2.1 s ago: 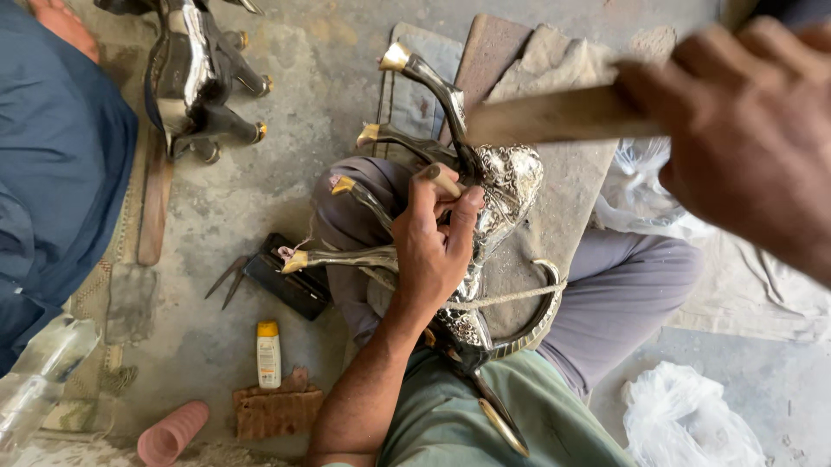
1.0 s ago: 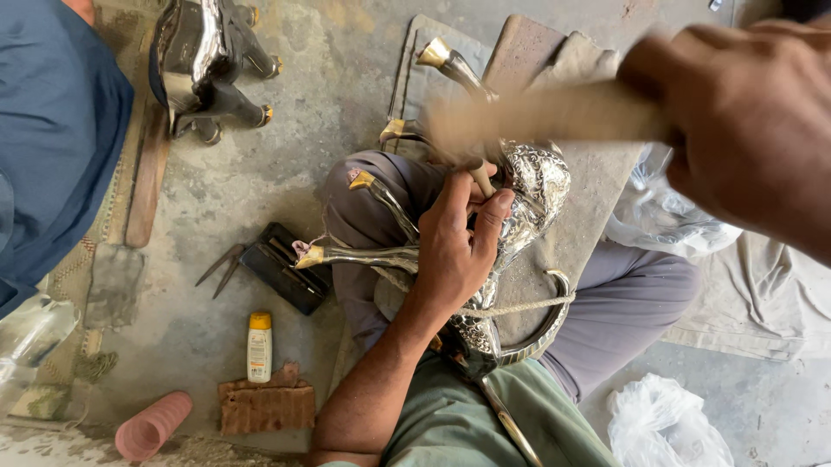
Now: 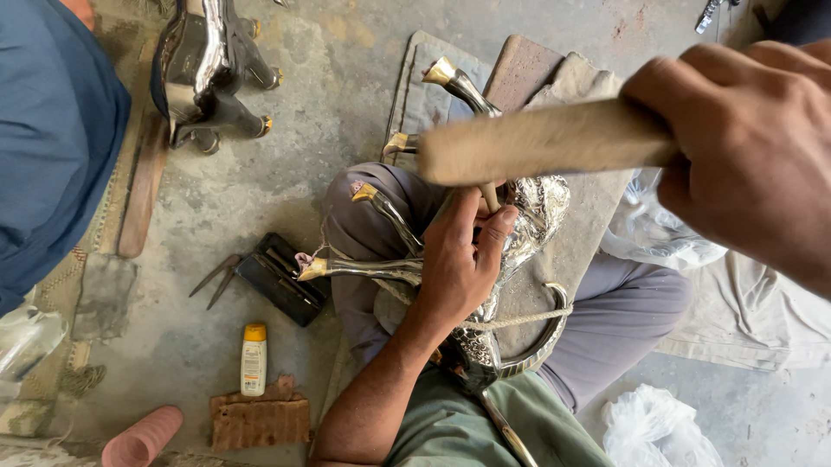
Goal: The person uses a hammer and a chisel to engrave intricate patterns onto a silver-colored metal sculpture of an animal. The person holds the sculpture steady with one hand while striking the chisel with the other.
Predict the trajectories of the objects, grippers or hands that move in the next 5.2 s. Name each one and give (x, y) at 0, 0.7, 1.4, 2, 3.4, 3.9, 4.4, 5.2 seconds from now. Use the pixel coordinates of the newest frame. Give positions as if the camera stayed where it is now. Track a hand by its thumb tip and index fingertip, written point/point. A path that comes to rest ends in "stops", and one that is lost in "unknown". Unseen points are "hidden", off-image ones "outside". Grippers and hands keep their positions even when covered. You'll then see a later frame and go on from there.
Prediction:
wooden mallet stick: (565, 137) (602, 169) (631, 246) (637, 225) (646, 194) (644, 211) (641, 206) (684, 167)
small chisel: (491, 197) (457, 194) (538, 168) (576, 204) (575, 198) (577, 205) (569, 192) (572, 209)
left hand: (513, 208)/(503, 188) (490, 205)/(476, 205) (552, 210)/(544, 168) (566, 238)/(580, 197) (568, 230)/(574, 188) (572, 233)/(584, 189) (569, 229)/(572, 189) (569, 240)/(575, 201)
right hand: (662, 140)/(650, 102) (661, 173)/(663, 147) (605, 292)/(645, 249) (644, 246)/(641, 191) (682, 229)/(695, 184) (682, 251)/(694, 195) (675, 244)/(679, 206) (668, 224)/(697, 194)

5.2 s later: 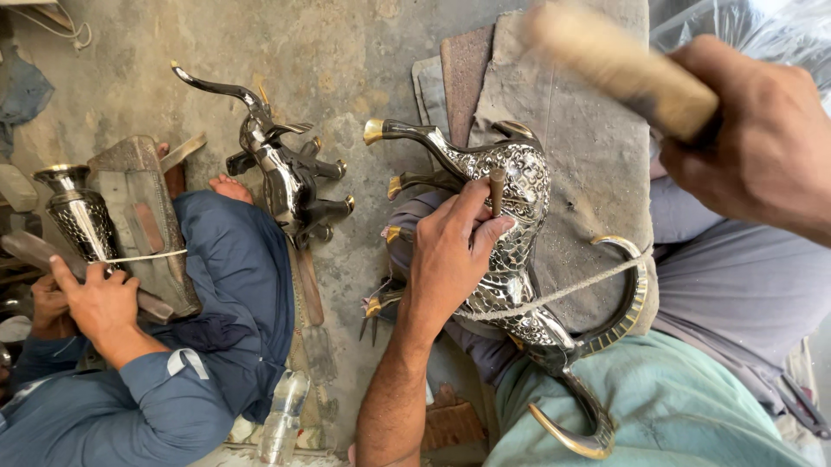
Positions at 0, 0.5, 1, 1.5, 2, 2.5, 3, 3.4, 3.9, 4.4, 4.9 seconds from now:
wooden mallet stick: (630, 74) (605, 122) (632, 140) (644, 84) (606, 168) (632, 149) (795, 173) outside (822, 233) outside outside
small chisel: (497, 192) (497, 195) (503, 192) (498, 196) (506, 200) (516, 193) (503, 194) (410, 263) (427, 313) (428, 325) (439, 285)
left hand: (511, 220)/(495, 184) (508, 221)/(491, 185) (504, 223)/(494, 188) (506, 225)/(492, 194) (507, 222)/(500, 184) (514, 225)/(507, 185) (514, 221)/(498, 191) (438, 267)/(421, 257) (458, 329)/(437, 306) (447, 333)/(437, 314) (463, 292)/(438, 269)
right hand: (651, 144)/(665, 93) (676, 151)/(669, 93) (665, 171)/(653, 124) (652, 174)/(652, 125) (685, 195)/(675, 130) (679, 203)/(671, 133) (707, 167)/(733, 118) (815, 234)/outside (780, 256)/(810, 270) (783, 263)/(813, 276) (802, 270)/outside

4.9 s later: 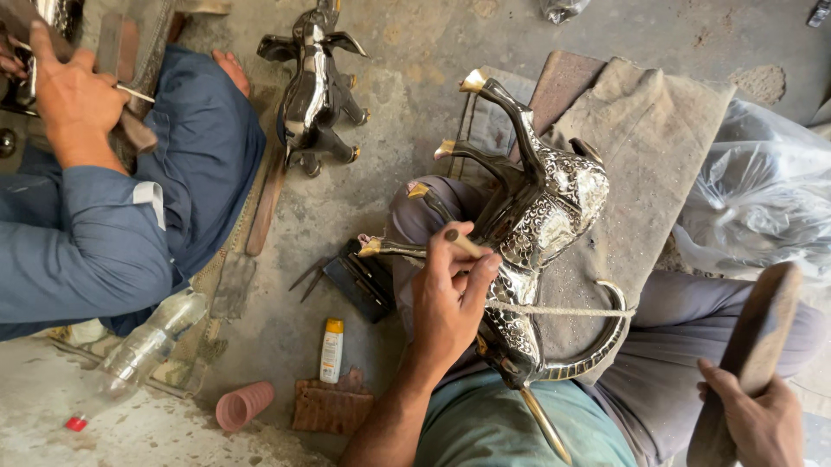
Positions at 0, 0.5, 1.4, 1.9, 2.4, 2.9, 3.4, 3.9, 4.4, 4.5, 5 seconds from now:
wooden mallet stick: (749, 363) (734, 242) (764, 264) (712, 210) (687, 149) (640, 201) (648, 198) (644, 219) (636, 215) (629, 205) (573, 192)
small chisel: (469, 245) (451, 241) (444, 247) (516, 230) (528, 225) (533, 229) (534, 225) (511, 237) (490, 249) (501, 253) (501, 259)
left hand: (493, 259)/(473, 230) (480, 249)/(461, 233) (470, 255)/(454, 238) (537, 241)/(521, 218) (542, 239)/(528, 219) (545, 238)/(534, 218) (546, 240)/(535, 220) (549, 244)/(536, 227) (521, 247)/(504, 242) (530, 249)/(511, 242) (530, 258)/(512, 251)
right hand: (704, 362)/(718, 374) (699, 300)/(749, 255) (724, 323)/(771, 286) (757, 257)/(764, 200) (711, 227)/(700, 147) (740, 236)/(699, 162) (741, 241)/(729, 166) (756, 247)/(726, 173) (739, 243)/(702, 184) (723, 230)/(685, 177) (677, 199)/(631, 158)

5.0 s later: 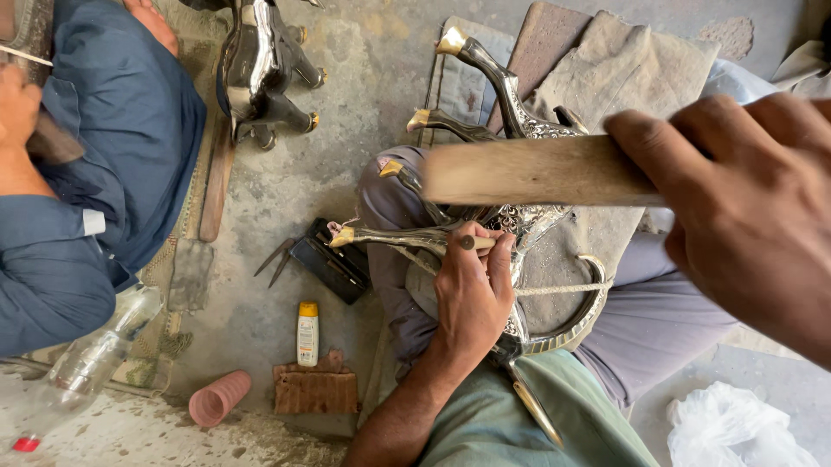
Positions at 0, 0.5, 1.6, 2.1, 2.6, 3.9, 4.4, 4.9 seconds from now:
wooden mallet stick: (558, 173) (546, 243) (558, 223) (562, 206) (579, 216) (590, 131) (526, 157) (539, 186)
small chisel: (478, 243) hidden hidden hidden hidden (499, 218) (495, 216) (502, 224)
left hand: (508, 241)/(489, 233) (499, 254)/(493, 255) (502, 243)/(493, 233) (503, 242)/(490, 230) (500, 240)/(479, 222) (520, 234)/(502, 222) stops
right hand: (669, 182)/(623, 136) (677, 232)/(617, 171) (677, 216)/(641, 156) (671, 210)/(645, 161) (686, 215)/(649, 162) (627, 230)/(642, 163) (614, 208)/(604, 159) (635, 212)/(622, 165)

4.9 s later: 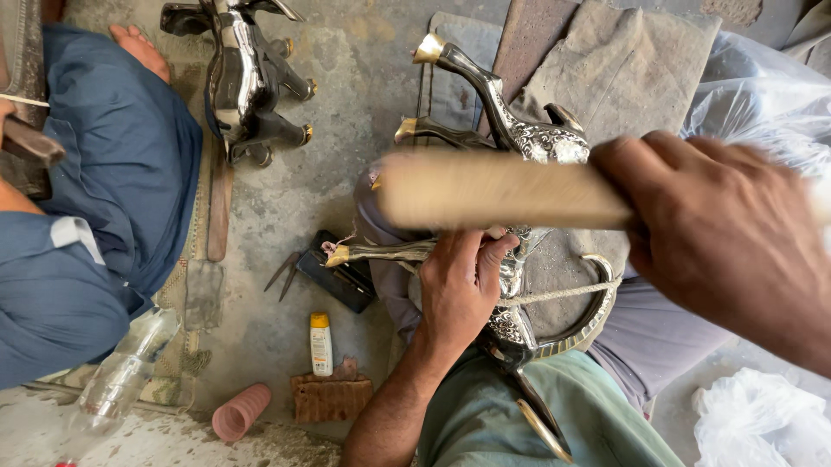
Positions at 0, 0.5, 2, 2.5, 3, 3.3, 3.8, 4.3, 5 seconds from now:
wooden mallet stick: (532, 189) (542, 203) (536, 190) (543, 193) (540, 201) (543, 172) (524, 195) (590, 198) (574, 144)
small chisel: (496, 232) hidden (501, 232) (503, 230) (505, 228) (506, 227) hidden hidden (513, 277)
left hand: (516, 239)/(498, 225) (510, 243)/(498, 229) (520, 239)/(504, 225) (523, 239)/(508, 218) (522, 241)/(506, 227) (523, 242)/(509, 218) (521, 249)/(510, 227) (520, 244)/(503, 236) (548, 284)/(528, 264)
right hand: (633, 212)/(617, 163) (660, 217)/(636, 168) (630, 212)/(638, 163) (643, 203)/(643, 156) (642, 205)/(641, 177) (638, 219)/(642, 166) (648, 216)/(640, 171) (624, 182)/(620, 157) (565, 263)/(576, 234)

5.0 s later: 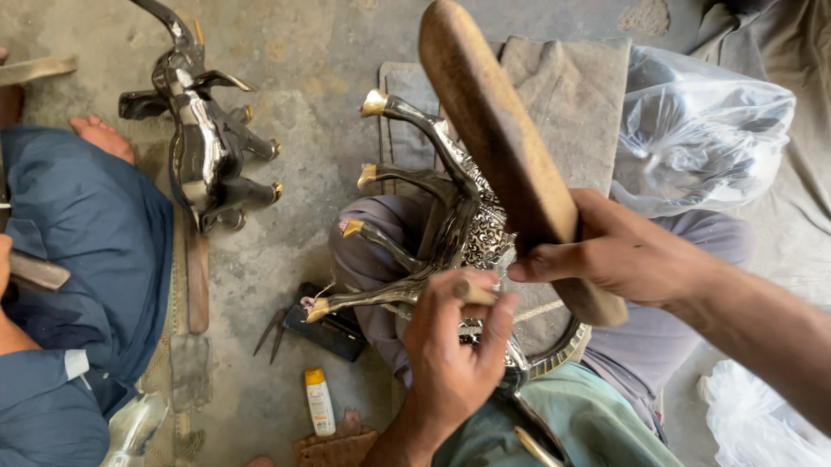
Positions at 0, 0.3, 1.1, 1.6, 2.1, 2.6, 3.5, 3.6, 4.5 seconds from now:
wooden mallet stick: (519, 162) (487, 137) (591, 162) (668, 194) (644, 183) (654, 111) (625, 132) (584, 161) (592, 196)
small chisel: (478, 294) (567, 303) (420, 300) (393, 288) (462, 239) (471, 237) (473, 235) stops
engraved metal antelope sculpture: (475, 244) (486, 247) stops
left hand: (511, 297)/(490, 280) (600, 311)/(577, 284) (445, 308)/(432, 305) (423, 293)/(400, 280) (482, 257)/(465, 243) (488, 258)/(468, 238) (487, 256)/(478, 236) (488, 257)/(478, 238) (492, 261)/(478, 235)
right hand: (529, 273)/(537, 244) (510, 246)/(526, 205) (601, 226)/(633, 200) (636, 261)/(679, 235) (662, 237)/(681, 187) (665, 195)/(617, 148) (682, 199)/(638, 138) (673, 182)/(627, 133) (689, 208)/(629, 148)

